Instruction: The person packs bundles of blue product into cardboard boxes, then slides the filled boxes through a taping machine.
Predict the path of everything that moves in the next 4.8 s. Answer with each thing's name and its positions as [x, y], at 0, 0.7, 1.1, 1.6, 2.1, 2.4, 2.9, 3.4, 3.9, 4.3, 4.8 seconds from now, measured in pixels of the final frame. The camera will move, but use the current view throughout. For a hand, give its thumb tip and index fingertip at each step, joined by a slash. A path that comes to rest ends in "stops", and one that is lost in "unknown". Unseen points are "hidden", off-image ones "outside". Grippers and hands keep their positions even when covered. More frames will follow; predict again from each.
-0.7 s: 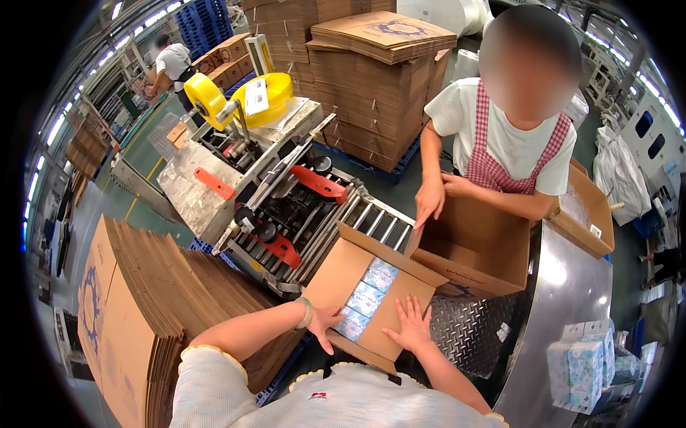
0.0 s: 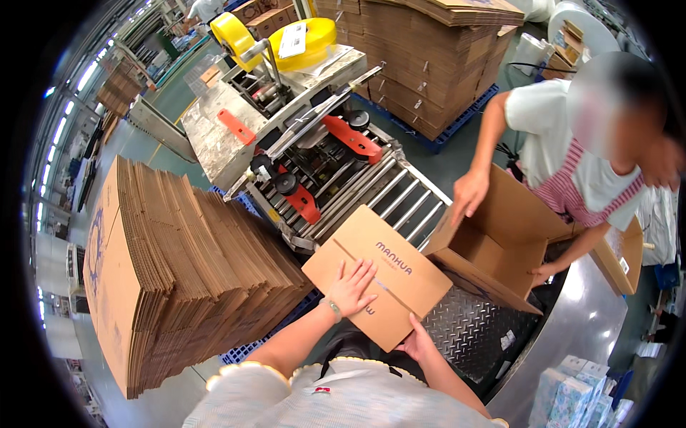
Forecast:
filled cardboard box: [377, 276] [347, 172] [321, 153] [316, 171] [316, 171] [316, 171] hidden hidden hidden hidden hidden
foldable cardboard box with blue logo: [110, 278] [110, 278] [110, 278] [110, 278] [105, 274] [113, 260] [91, 293] [441, 313] [468, 309] [464, 302] [452, 323]
left hand: [377, 295]/[374, 266] [364, 197]/[364, 179] [338, 188]/[339, 169] [191, 289]/[177, 269] [152, 293]/[144, 278] [148, 289]/[143, 284] unknown
right hand: [413, 315]/[399, 314] [407, 214]/[415, 218] [378, 184]/[381, 195] [408, 358]/[413, 352] [425, 354]/[427, 346] [428, 357]/[430, 349] [421, 371]/[439, 343] [497, 400]/[508, 406] [489, 389]/[499, 379] [508, 413]/[506, 415] [473, 398]/[470, 383]

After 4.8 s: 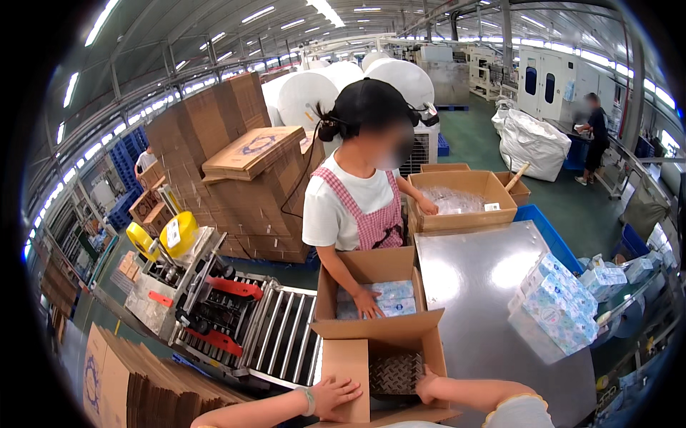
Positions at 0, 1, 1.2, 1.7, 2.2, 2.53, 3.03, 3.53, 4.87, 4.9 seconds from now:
foldable cardboard box with blue logo: [381, 369] [322, 378] [301, 376] [392, 371] [358, 373] [351, 365] [329, 360] stops
blue tissue pack: [557, 318] [557, 318] [557, 318] [557, 318] [557, 318] [557, 318] [514, 373] [471, 364] [389, 374] [389, 374]
blue tissue pack: [565, 293] [565, 293] [565, 293] [565, 293] [565, 293] [566, 286] [542, 332] [535, 366] hidden hidden
left hand: [348, 413]/[361, 390] [257, 355]/[261, 347] [237, 353]/[256, 361] [336, 357]/[331, 345] [303, 367]/[292, 357] [364, 330]/[363, 324] [496, 384]/[526, 369] [449, 371]/[479, 339] [379, 403]/[378, 392] [381, 402]/[379, 391]
right hand: [414, 400]/[401, 391] [382, 364]/[402, 359] [348, 375]/[346, 373] [370, 395]/[378, 373] [462, 345]/[469, 332] [563, 304]/[575, 293] [524, 363]/[541, 340] [527, 385]/[549, 371] [465, 358]/[473, 342] [493, 364]/[504, 350]

